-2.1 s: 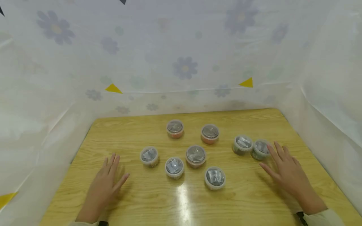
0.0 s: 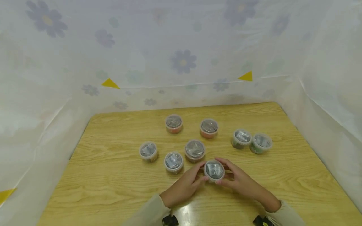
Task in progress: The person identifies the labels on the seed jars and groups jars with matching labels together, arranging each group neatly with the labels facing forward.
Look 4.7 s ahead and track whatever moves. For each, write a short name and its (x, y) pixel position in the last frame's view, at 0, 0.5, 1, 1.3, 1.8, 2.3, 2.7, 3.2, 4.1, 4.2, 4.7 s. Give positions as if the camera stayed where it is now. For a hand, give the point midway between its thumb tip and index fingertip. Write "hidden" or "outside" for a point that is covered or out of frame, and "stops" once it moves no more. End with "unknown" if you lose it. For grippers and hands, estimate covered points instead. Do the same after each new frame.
plastic seed jar with yellow label: (214, 171) (215, 169) (211, 166) (208, 163) (206, 163) (205, 162) (205, 162) (205, 161) stops
left hand: (210, 169) (212, 167) (208, 163) (206, 161) (203, 159) (202, 157) (201, 158) (202, 159) (199, 157) stops
right hand: (218, 170) (219, 168) (215, 164) (215, 163) (213, 160) (213, 159) (216, 158) (213, 159) (212, 157) stops

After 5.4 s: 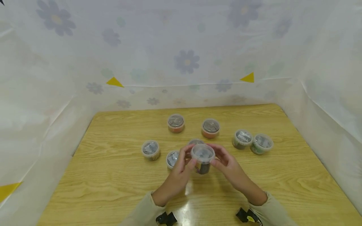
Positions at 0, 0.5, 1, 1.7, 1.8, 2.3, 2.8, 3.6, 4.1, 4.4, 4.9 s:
plastic seed jar with yellow label: (203, 158) (202, 159) (201, 158) (200, 158) (200, 158) (199, 157) (200, 159) (199, 158) (198, 159) (197, 161) (193, 160)
left hand: (197, 152) (198, 151) (194, 149) (196, 151) (194, 149) (194, 150) (196, 151) (196, 153) (194, 153) (194, 156) (193, 158)
right hand: (211, 153) (211, 153) (211, 152) (208, 152) (209, 150) (208, 152) (208, 153) (206, 153) (206, 154) (205, 157) (200, 157)

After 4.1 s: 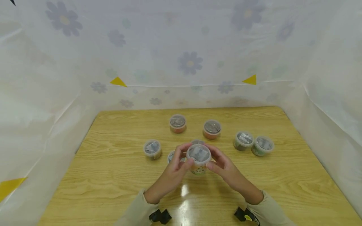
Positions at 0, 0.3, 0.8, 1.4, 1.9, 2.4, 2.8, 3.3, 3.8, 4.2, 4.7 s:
plastic seed jar with yellow label: (199, 158) (198, 160) (193, 159) (172, 158) (147, 156) (125, 148) (116, 147) stops
plastic seed jar with yellow label: (172, 157) (172, 157) (172, 157) (172, 157) (172, 157) (172, 157) (172, 157) (175, 161) (176, 159) (176, 160) (175, 164)
left hand: (195, 152) (195, 155) (194, 157) (171, 156) (146, 155) (123, 147) (113, 145) (111, 146) (114, 144) (114, 143) (102, 138)
right hand: (207, 154) (205, 156) (201, 157) (207, 150) (209, 150) (201, 153) (185, 155) (174, 162) (174, 161) (174, 160) (173, 164)

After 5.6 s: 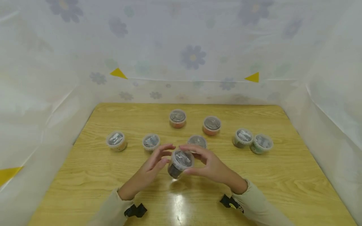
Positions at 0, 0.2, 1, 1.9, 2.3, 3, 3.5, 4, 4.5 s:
left hand: (170, 151) (175, 152) (173, 150) (175, 150) (176, 149) (177, 149) (176, 149) (179, 153) (178, 152)
right hand: (185, 160) (186, 160) (187, 153) (187, 151) (188, 151) (189, 150) (190, 151) stops

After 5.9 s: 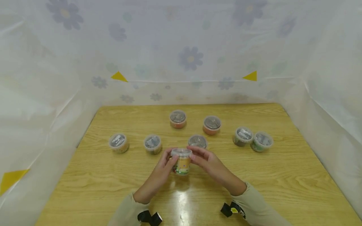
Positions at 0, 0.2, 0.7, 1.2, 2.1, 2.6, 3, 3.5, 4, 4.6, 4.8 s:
plastic seed jar with yellow label: (182, 161) (182, 161) (181, 161) (181, 160) (182, 158) (181, 159) (181, 158) (173, 156) (150, 148) (133, 137) (133, 136)
left hand: (179, 152) (180, 153) (180, 152) (178, 150) (179, 150) (180, 152) (179, 152) (173, 152) (151, 146) (134, 135) (134, 133)
right hand: (191, 152) (190, 152) (189, 152) (191, 151) (191, 151) (189, 151) (187, 152) (179, 153) (172, 143) (156, 141) (154, 140)

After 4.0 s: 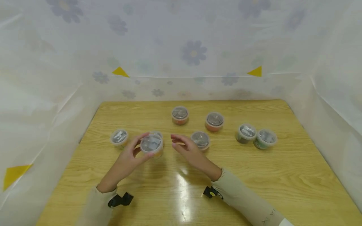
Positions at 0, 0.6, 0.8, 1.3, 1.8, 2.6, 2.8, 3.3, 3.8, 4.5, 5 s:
plastic seed jar with yellow label: (152, 146) (135, 134) (135, 133) (134, 133) (137, 137) (139, 142) stops
plastic seed jar with yellow label: (157, 135) (157, 135) (153, 138) (157, 140) (157, 141) (164, 150) (166, 152) (169, 156) (174, 153) (178, 154) (180, 155)
left hand: (152, 143) (135, 132) (135, 130) (135, 130) (139, 135) (141, 140) (140, 140) (141, 139) (168, 154) (176, 151) (177, 151)
right hand: (173, 140) (158, 138) (156, 137) (159, 139) (158, 139) (166, 146) (169, 147) (174, 150) (183, 146) (189, 143) (190, 146)

